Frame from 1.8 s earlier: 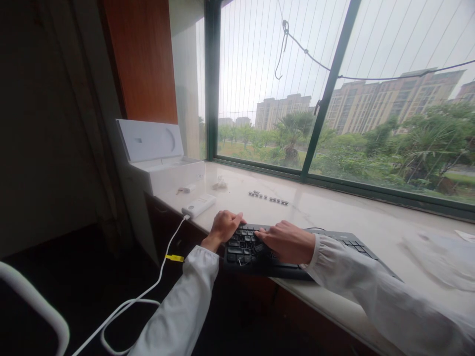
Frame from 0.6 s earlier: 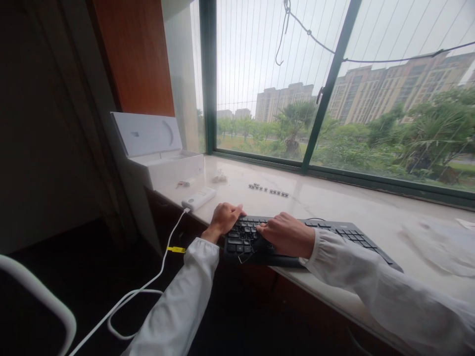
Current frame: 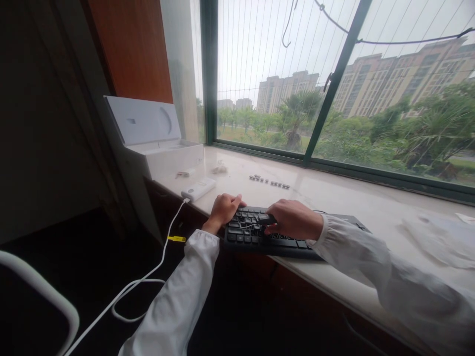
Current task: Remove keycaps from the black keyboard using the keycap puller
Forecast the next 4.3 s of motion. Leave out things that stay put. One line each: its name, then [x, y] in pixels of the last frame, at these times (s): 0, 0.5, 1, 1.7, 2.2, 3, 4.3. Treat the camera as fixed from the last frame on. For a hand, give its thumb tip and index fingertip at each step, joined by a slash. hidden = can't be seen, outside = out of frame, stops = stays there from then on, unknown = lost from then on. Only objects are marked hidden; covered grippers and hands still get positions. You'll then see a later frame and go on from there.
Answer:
left hand: [242, 195]/[245, 205] [242, 195]/[246, 205] [242, 195]/[245, 205] [242, 195]/[246, 205] [243, 196]/[246, 206] [253, 259]/[256, 208] [253, 258]/[254, 208]
right hand: [268, 232]/[274, 225] [269, 229]/[273, 224] [268, 229]/[271, 224] [270, 230]/[264, 224] [268, 229]/[269, 226] [267, 227]/[271, 230] [266, 228]/[268, 230]

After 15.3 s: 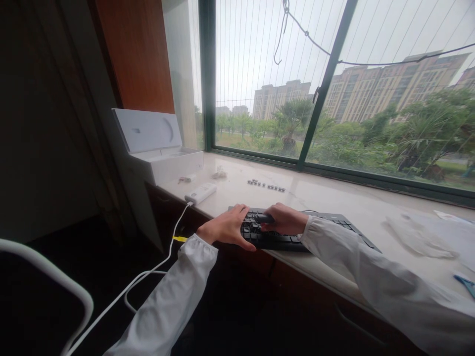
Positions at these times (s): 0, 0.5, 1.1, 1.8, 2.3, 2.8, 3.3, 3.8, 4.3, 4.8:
black keycap puller with wire loop: [264, 220] [293, 201] [276, 210] [270, 212] [271, 213] [272, 217] [270, 214] [269, 220] [271, 218] [272, 213]
right hand: [263, 229]/[266, 228] [279, 188]/[282, 204] [262, 224]/[260, 222] [260, 225]/[261, 222] [261, 225]/[260, 221] [263, 224]/[261, 221] [261, 226]/[261, 221] [261, 228]/[259, 224] [262, 226]/[260, 221] [262, 225]/[262, 220]

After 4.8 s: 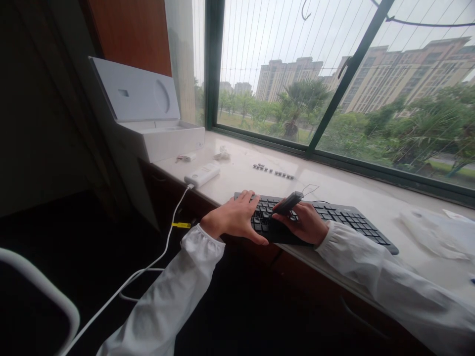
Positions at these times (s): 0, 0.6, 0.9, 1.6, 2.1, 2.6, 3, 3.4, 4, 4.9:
black keycap puller with wire loop: [288, 204] [285, 201] [285, 201] [284, 203] [284, 210] [282, 213] [282, 215] [291, 206] [340, 169] [362, 170]
left hand: [268, 247]/[263, 197] [268, 247]/[263, 196] [269, 247]/[264, 197] [268, 247]/[264, 197] [268, 248]/[264, 197] [268, 246]/[264, 197] [268, 246]/[264, 197] [268, 247]/[263, 196] [269, 227]/[271, 213] [285, 234]/[280, 215]
right hand: [275, 216]/[274, 210] [273, 217]/[273, 212] [273, 216]/[273, 211] [274, 218]/[272, 212] [274, 221]/[272, 215] [274, 221]/[271, 217] [275, 221]/[271, 218] [278, 213]/[278, 210] [318, 173]/[315, 180] [344, 169]/[345, 176]

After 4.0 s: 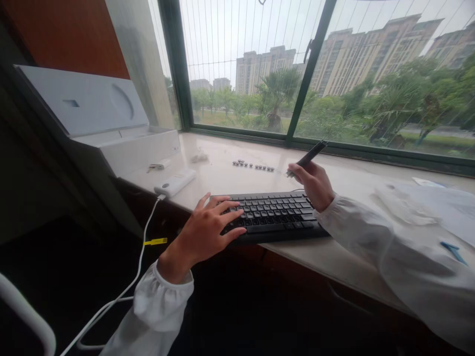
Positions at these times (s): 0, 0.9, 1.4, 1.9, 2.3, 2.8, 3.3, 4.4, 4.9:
black keycap puller with wire loop: [310, 156] [332, 153] [331, 158] [331, 162] [330, 165] [329, 165] hidden [316, 168] [314, 163]
small black keycap: [272, 170] [272, 170] [272, 170] [272, 170] [272, 170] [272, 170] [272, 170] hidden [288, 176]
left hand: [244, 229]/[247, 213] [263, 233]/[256, 213] [264, 236]/[255, 214] [259, 236]/[254, 221] [255, 233]/[253, 221] [253, 229]/[255, 219] [258, 218]/[256, 208] [283, 163]/[282, 161] [293, 181]/[295, 155]
right hand: [289, 164]/[289, 170] [316, 154]/[318, 161] unknown

